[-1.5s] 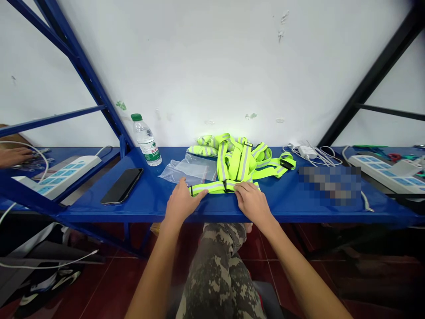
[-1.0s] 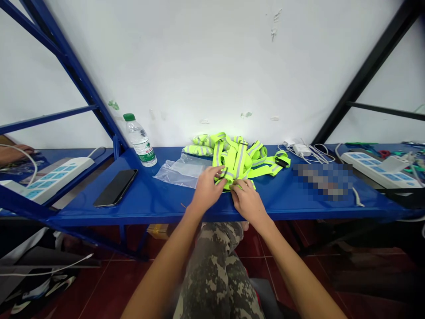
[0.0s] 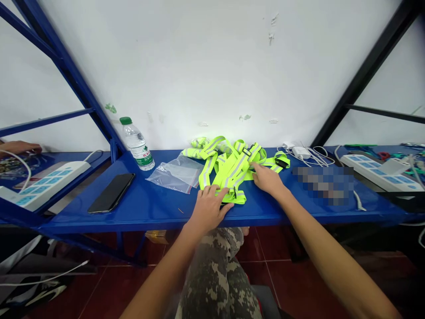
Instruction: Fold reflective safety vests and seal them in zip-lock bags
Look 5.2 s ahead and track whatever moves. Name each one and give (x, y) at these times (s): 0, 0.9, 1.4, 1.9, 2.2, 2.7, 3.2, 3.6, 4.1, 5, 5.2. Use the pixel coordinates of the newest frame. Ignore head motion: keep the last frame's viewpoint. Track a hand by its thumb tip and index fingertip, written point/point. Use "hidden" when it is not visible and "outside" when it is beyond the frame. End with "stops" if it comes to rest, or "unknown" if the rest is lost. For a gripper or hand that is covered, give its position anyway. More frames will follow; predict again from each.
loose bunch of neon reflective vests: (256, 163) (259, 147) (265, 157) stops
left hand: (234, 205)/(229, 191) (226, 200)/(222, 191) (232, 202)/(230, 192) (228, 199)/(227, 190) (224, 200)/(223, 184) (228, 198)/(231, 188) (232, 205)/(232, 191) (232, 197)/(235, 190) (235, 198)/(236, 189) (232, 186)/(227, 195) (229, 188)/(230, 187)
right hand: (255, 174)/(251, 165) (273, 142)/(274, 144) (239, 173)/(237, 170) (244, 191)/(242, 190) (244, 191)/(244, 186) (240, 195)/(233, 195) (236, 202)/(227, 199) (234, 208)/(228, 189) (239, 195)/(230, 189) (236, 188)/(239, 199) (235, 191)/(237, 198)

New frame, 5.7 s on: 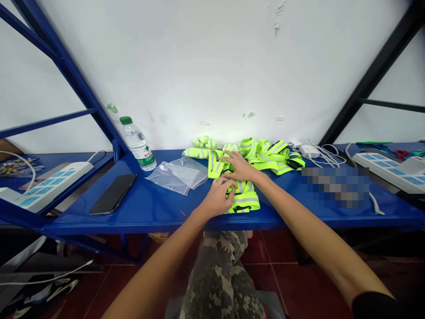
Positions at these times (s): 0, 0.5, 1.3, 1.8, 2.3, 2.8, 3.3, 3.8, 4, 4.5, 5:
neon reflective strap vest: (236, 186) (234, 182) (236, 177) (235, 178) (234, 175) (233, 176) (235, 179) (231, 178) stops
left hand: (233, 191)/(238, 190) (234, 191)/(238, 193) (233, 186)/(232, 188) (226, 188)/(228, 188) (226, 176)/(224, 180) (226, 176)/(224, 177) (223, 184)/(227, 175) (224, 183)/(230, 177) (225, 183)/(229, 175) (228, 182)/(233, 173) (229, 174)/(227, 182)
right hand: (224, 175)/(219, 159) (223, 158)/(227, 152) (229, 211)/(232, 186) (234, 208)/(232, 194) (240, 192)/(233, 187) (236, 182)/(232, 185) (243, 178)/(240, 177) (236, 182)/(234, 179) (235, 192)/(233, 192) (234, 202)/(235, 194) (238, 187)/(235, 185)

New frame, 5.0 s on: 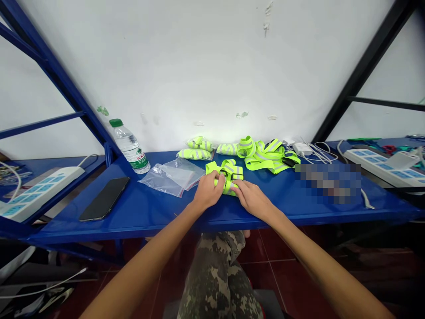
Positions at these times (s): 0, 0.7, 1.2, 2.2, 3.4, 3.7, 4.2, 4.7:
neon reflective strap vest: (226, 176) (225, 180) (226, 179) (227, 186) (233, 179) (233, 180) (229, 175) (226, 174)
left hand: (223, 175)/(222, 184) (226, 175)/(224, 175) (217, 172)/(219, 176) (227, 173)/(218, 169) (227, 160)/(223, 164) (226, 163)/(221, 164) (229, 162)/(216, 157) (219, 159)/(207, 156)
right hand: (232, 188)/(230, 186) (226, 193)/(229, 187) (234, 193)/(228, 189) (227, 198)/(228, 184) (237, 170)/(236, 166) (228, 192)/(231, 167) (228, 187)/(227, 164) (220, 181)/(221, 172)

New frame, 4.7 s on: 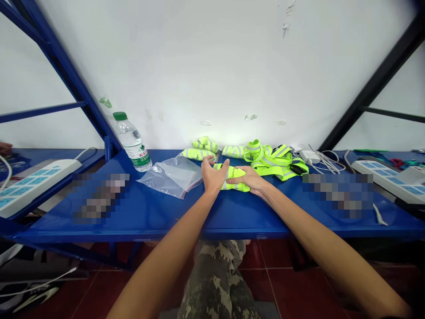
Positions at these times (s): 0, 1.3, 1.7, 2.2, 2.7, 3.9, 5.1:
neon reflective strap vest: (234, 178) (242, 176) (244, 181) (245, 174) (243, 171) (241, 172) (237, 177)
clear zip-lock bag: (183, 173) (203, 171) (208, 164) (210, 159) (210, 158) (212, 163) (218, 164)
left hand: (227, 161)/(214, 158) (222, 175)/(223, 165) (227, 173)/(232, 168) (237, 181)/(241, 170) (231, 179)/(240, 169) (230, 179)/(238, 170) (229, 172)/(231, 167)
right hand: (228, 185)/(228, 175) (242, 181)/(240, 175) (238, 186)/(240, 178) (242, 178)/(244, 165) (240, 180)/(240, 164) (238, 174)/(240, 167) (231, 182)/(237, 170)

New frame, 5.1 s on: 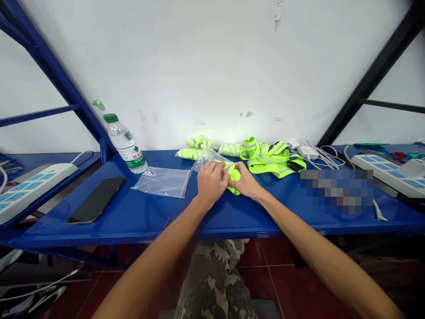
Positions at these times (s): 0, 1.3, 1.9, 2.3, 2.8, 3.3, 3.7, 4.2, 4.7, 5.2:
neon reflective strap vest: (231, 176) (231, 173) (227, 171) (225, 168) (224, 168) (223, 167) (222, 167) (220, 165) (224, 166) (225, 166)
clear zip-lock bag: (211, 164) (216, 164) (217, 167) (221, 169) (222, 169) (221, 169) (222, 169) (222, 170) (226, 170) (227, 173)
left hand: (223, 171)/(225, 166) (237, 186)/(239, 173) (231, 178)/(232, 172) (229, 171)/(223, 168) (228, 172)/(225, 172) (228, 178)/(228, 172) (229, 180)/(227, 171) (222, 176)/(225, 178) (229, 180)/(222, 177) (220, 181)/(226, 182)

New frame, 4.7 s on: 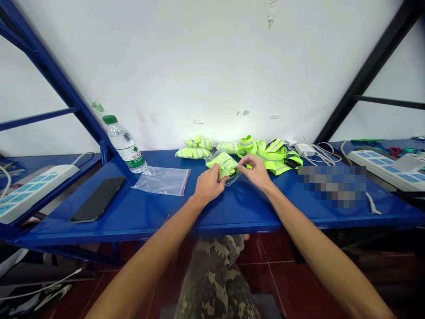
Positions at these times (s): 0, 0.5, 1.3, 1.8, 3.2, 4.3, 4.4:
neon reflective strap vest: (222, 164) (222, 164) (223, 166) (225, 166) (219, 175) (220, 182) (221, 182)
clear zip-lock bag: (223, 168) (224, 171) (224, 173) (226, 171) (224, 179) stops
left hand: (226, 178)/(220, 175) (218, 179)/(224, 180) (223, 186)/(223, 185) (230, 182)/(228, 177) (241, 173)/(236, 172) (230, 157)/(230, 159) (230, 157)/(230, 159)
right hand: (236, 167)/(239, 166) (236, 175)/(238, 173) (237, 181)/(230, 181) (241, 185)/(234, 186) (248, 178)/(248, 175) (232, 163)/(236, 158) (232, 163)/(237, 157)

